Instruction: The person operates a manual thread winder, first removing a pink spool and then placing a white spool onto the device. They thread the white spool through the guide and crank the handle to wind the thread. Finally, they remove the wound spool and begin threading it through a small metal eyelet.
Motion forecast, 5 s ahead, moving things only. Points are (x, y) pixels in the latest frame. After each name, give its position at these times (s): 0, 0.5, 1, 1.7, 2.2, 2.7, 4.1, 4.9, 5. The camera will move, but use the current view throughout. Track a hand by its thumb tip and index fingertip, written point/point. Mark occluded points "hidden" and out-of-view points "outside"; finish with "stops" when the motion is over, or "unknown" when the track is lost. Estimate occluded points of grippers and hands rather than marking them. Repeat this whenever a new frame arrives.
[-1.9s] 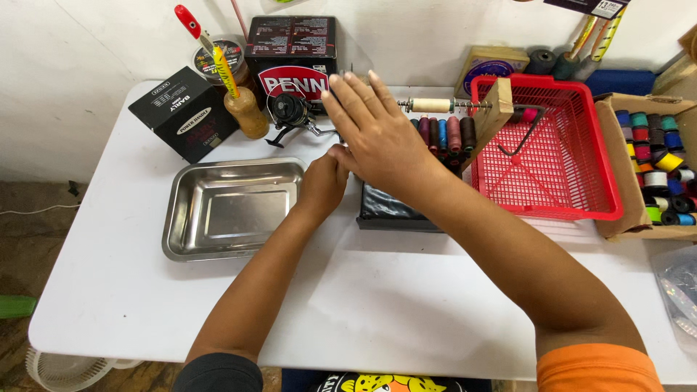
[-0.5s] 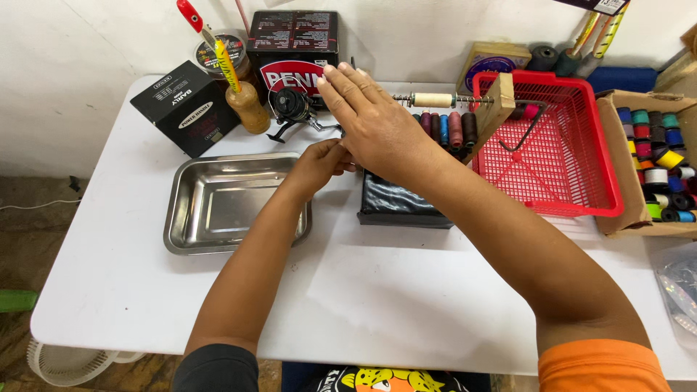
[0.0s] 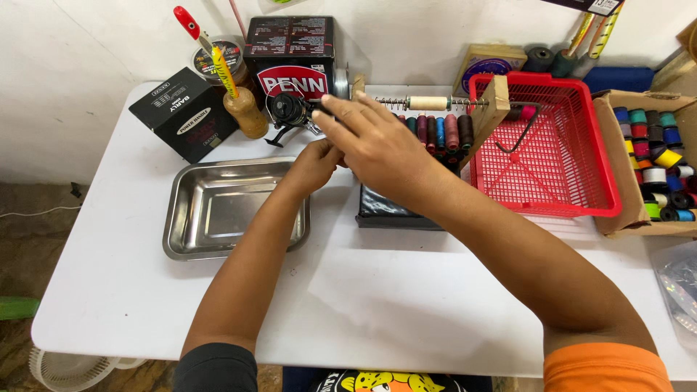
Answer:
small black spool: hidden (376, 164) (376, 164) (376, 164) (378, 166) (402, 183) (403, 186) (408, 186) (409, 186)
metal winder wheel: (342, 87) (339, 116) (338, 122) (341, 99) stops
white thread strand: hidden hidden hidden hidden hidden hidden (429, 126) (430, 150) (429, 154)
left hand: (344, 143)/(352, 150) (342, 141)/(349, 158) (342, 139)/(349, 156) (364, 178)/(353, 175) (381, 171)/(377, 165) (401, 190)/(394, 192) (400, 198)/(388, 180) (402, 199)/(398, 169) (400, 196)/(399, 168)
right hand: (344, 136)/(312, 105) (316, 89)/(320, 59) (345, 108)/(321, 85) (463, 114)/(456, 88) (447, 200)/(436, 194) (441, 159)/(440, 156) (428, 141)/(430, 144) (433, 176)/(428, 179) (433, 185)/(428, 186)

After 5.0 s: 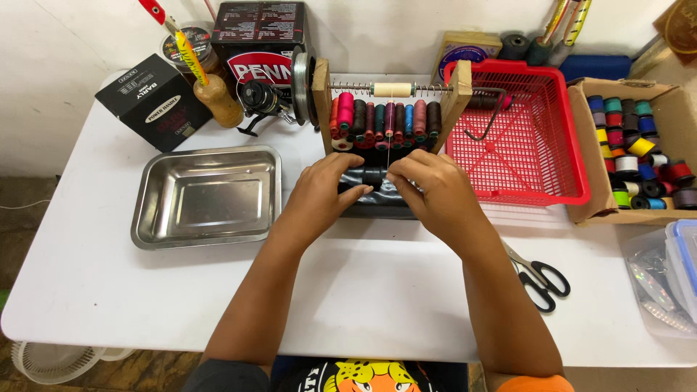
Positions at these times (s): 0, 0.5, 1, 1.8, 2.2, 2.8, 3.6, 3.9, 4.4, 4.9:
small black spool: (372, 176) (373, 175) (373, 175) (375, 173) (383, 164) (399, 162) (404, 170) (403, 173) (402, 176) (405, 171)
white thread strand: (389, 144) (389, 151) (387, 153) (387, 146) (398, 144) (402, 132) (399, 131) (401, 133) (411, 133) (401, 130)
left hand: (365, 187)/(364, 159) (362, 166)/(365, 148) (356, 189)/(360, 185) (365, 189)/(369, 163) (374, 185)/(379, 154) (386, 169)/(396, 149) (404, 171)/(412, 171) (404, 179)/(409, 172) (398, 180)/(406, 175) (399, 176)/(407, 166)
right hand: (394, 175)/(388, 176) (396, 191)/(389, 192) (397, 186)/(389, 188) (401, 181)/(393, 180) (412, 179)/(401, 175) (422, 156)/(419, 156) (432, 157)/(424, 161) (430, 159)/(426, 160) (428, 164)/(426, 166) (429, 154)/(424, 157)

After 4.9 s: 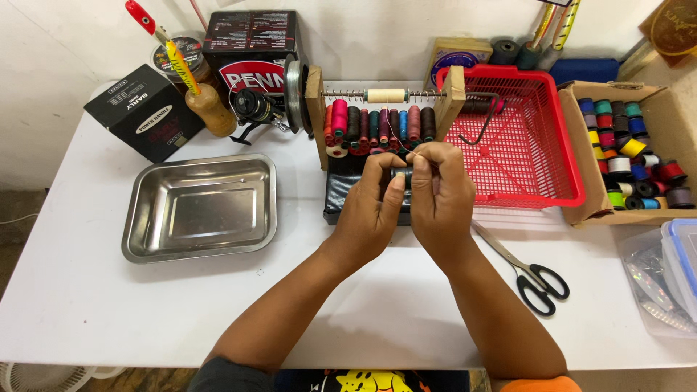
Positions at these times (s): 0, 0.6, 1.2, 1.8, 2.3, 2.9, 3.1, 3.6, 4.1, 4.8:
small black spool: (402, 175) (400, 166) (394, 171) (395, 183) (393, 186) (396, 177) (396, 177) (392, 178) (386, 175) (386, 180)
white thread strand: (396, 135) (391, 136) (389, 137) (390, 144) (387, 147) (387, 143) stops
left hand: (395, 181)/(403, 170) (399, 187)/(396, 143) (392, 189)/(397, 151) (391, 200)/(399, 163) (390, 204)/(397, 170) (384, 185)/(395, 171) (385, 183)/(395, 173) (389, 175)/(394, 168) (389, 170)/(392, 161) (385, 166)/(390, 160)
right hand: (426, 158)/(420, 161) (406, 170)/(405, 166) (411, 193)/(414, 156) (409, 200)/(396, 172) (404, 202)/(391, 175) (404, 195)/(399, 169) (404, 193)/(398, 168) (396, 190)/(395, 169) (394, 188)/(386, 168) (389, 192)/(387, 163)

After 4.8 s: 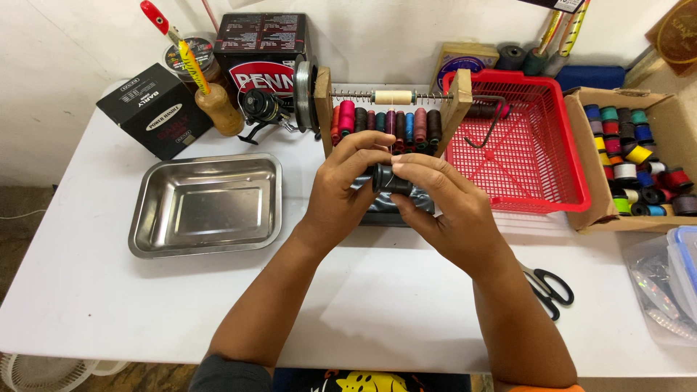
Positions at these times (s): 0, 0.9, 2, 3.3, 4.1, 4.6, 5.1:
small black spool: (392, 180) (397, 180) (402, 160) (375, 194) (371, 194) (370, 193) (361, 200)
left hand: (391, 167)/(397, 160) (392, 173)/(401, 155) (385, 205)/(395, 199) (370, 160)/(374, 163) (370, 162)/(372, 166) stops
right hand: (395, 192)/(394, 163) (398, 192)/(404, 172) (408, 171)/(405, 150) (364, 202)/(358, 183) (362, 204)/(356, 184) (365, 203)/(350, 192) (363, 213)/(348, 205)

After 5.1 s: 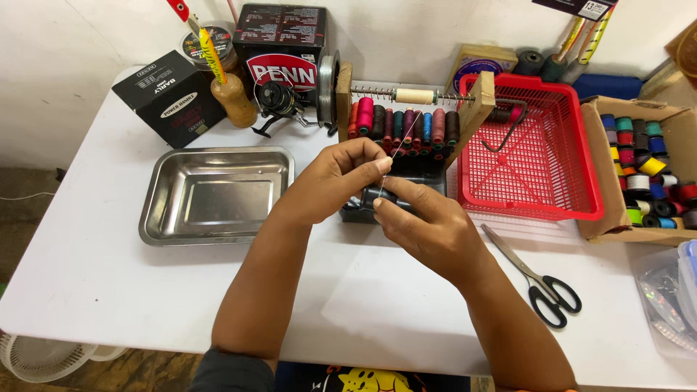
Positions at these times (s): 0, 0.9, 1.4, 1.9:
small black spool: (380, 198) (383, 197) (383, 196) (392, 188)
right hand: (381, 211)/(368, 202) (384, 210)/(372, 205) (384, 213)/(370, 207) (394, 204)/(380, 197)

